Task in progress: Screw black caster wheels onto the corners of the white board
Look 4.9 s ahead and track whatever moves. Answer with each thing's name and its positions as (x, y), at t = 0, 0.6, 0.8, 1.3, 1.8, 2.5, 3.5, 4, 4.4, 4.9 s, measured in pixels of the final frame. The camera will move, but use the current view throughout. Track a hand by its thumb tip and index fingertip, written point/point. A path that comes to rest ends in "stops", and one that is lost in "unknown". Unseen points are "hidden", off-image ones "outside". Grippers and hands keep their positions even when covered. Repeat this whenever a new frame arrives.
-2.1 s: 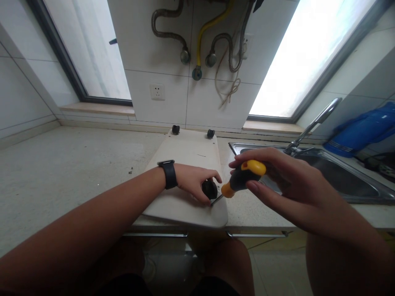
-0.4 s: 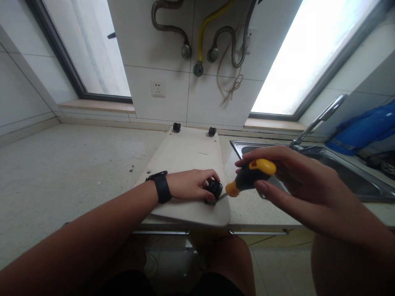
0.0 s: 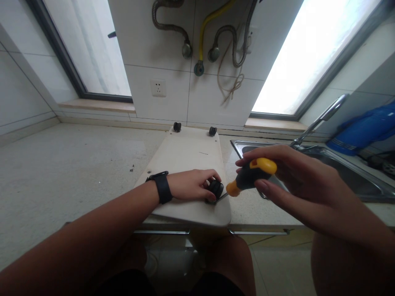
yellow and black screwdriver: (246, 178) (249, 174) (248, 175) (245, 172) (245, 168) (246, 168) (253, 173) (254, 176) (250, 174) (243, 167)
left hand: (217, 201)/(222, 186) (195, 221)/(205, 199) (193, 216)/(205, 197) (193, 216)/(206, 198) (195, 214)/(206, 197) (194, 213)/(209, 196) (194, 213)/(207, 190) (208, 196)/(223, 182) (203, 219)/(206, 200) (199, 216)/(212, 198)
right hand: (252, 185)/(243, 160) (257, 178)/(249, 155) (255, 181)/(248, 155) (253, 180)/(246, 151) (245, 174)/(240, 144) (243, 167)/(241, 137) (250, 173)/(246, 153) (252, 178)/(247, 160) (252, 184)/(242, 145) (243, 171)/(237, 143)

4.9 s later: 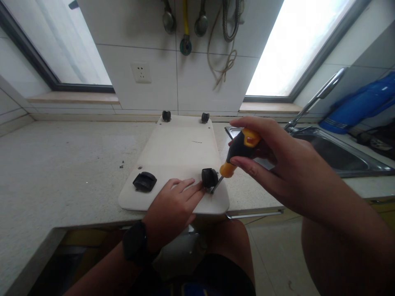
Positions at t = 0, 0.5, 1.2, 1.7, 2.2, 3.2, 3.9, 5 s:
yellow and black screwdriver: (236, 155) (240, 155) (241, 155) (236, 151) (241, 148) (234, 153) (240, 163) (233, 166)
small metal screw: (212, 192) (211, 190) (211, 191) (211, 190) (215, 189) (217, 185) (217, 187) (213, 189)
left hand: (194, 208)/(207, 189) (193, 208)/(205, 187) (193, 208)/(205, 185) (195, 208)/(206, 186) (200, 206)/(208, 183) (199, 197)/(207, 180) (198, 202)/(207, 183) (197, 200)/(205, 185)
right hand: (237, 160)/(229, 127) (240, 160)/(229, 127) (242, 161)/(234, 128) (239, 154)/(230, 113) (235, 143)/(235, 120) (237, 157)/(234, 130) (239, 169)/(229, 146) (237, 172)/(224, 141)

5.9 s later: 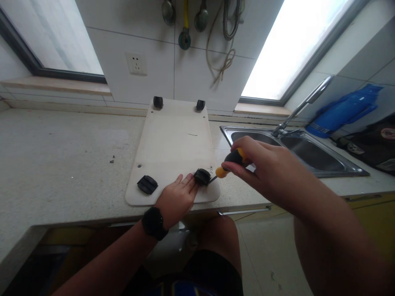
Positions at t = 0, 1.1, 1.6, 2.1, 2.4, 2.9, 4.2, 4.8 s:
yellow and black screwdriver: (230, 163) (226, 166) (225, 165) (225, 166) (226, 163) (226, 165) (222, 180) (223, 180)
left hand: (191, 194)/(200, 181) (190, 196)/(201, 181) (191, 195)/(200, 182) (191, 195)/(201, 181) (190, 195)/(200, 181) (191, 196)/(200, 181) (188, 200)/(200, 181) (149, 181)/(155, 174)
right hand: (222, 166)/(233, 161) (224, 173)/(220, 158) (217, 160)/(229, 158) (227, 173)/(224, 164) (219, 164)/(233, 157) (224, 170)/(225, 160) (213, 182)/(200, 172) (210, 182)/(205, 172)

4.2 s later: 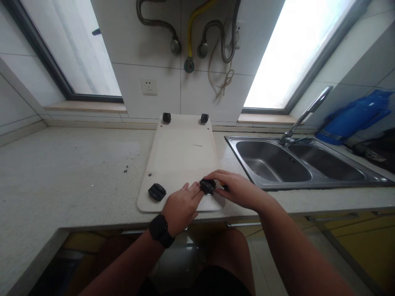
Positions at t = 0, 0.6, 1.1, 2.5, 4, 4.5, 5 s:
small metal screw: hidden hidden (121, 171) (180, 209) (207, 195) stops
left hand: (194, 209)/(205, 189) (159, 188)/(164, 181) (120, 173)/(122, 170) (179, 211)/(181, 207) (207, 196)/(207, 196) stops
right hand: (217, 190)/(204, 180) (214, 190)/(209, 180) (214, 189)/(211, 180) (213, 191)/(213, 182) (213, 193)/(216, 184) stops

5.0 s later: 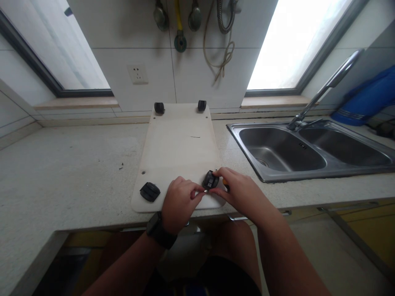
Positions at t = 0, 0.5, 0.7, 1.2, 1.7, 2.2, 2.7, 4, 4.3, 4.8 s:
yellow and black screwdriver: (226, 184) (226, 184) (226, 184) (226, 184) (226, 185) (234, 190) (252, 205) (225, 193) (214, 191) (211, 183)

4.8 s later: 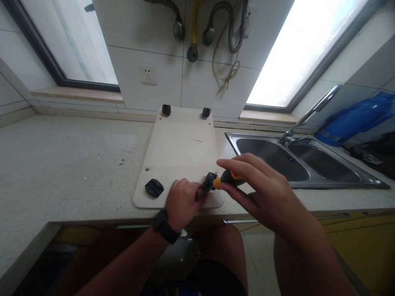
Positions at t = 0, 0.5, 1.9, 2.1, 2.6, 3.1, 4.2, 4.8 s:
yellow and black screwdriver: (225, 179) (224, 171) stops
left hand: (206, 194)/(203, 193) (198, 191)/(205, 189) (210, 181)/(214, 179) (212, 184)/(212, 181) (213, 184)/(215, 182) (210, 182)/(215, 183) (211, 181)/(215, 181) (208, 183)/(209, 180)
right hand: (228, 185)/(217, 163) (222, 174)/(214, 153) (220, 171)/(216, 159) (212, 169)/(221, 160) (215, 171)/(225, 164) (236, 178)/(220, 163) (218, 170)/(225, 158) (212, 169)/(228, 162)

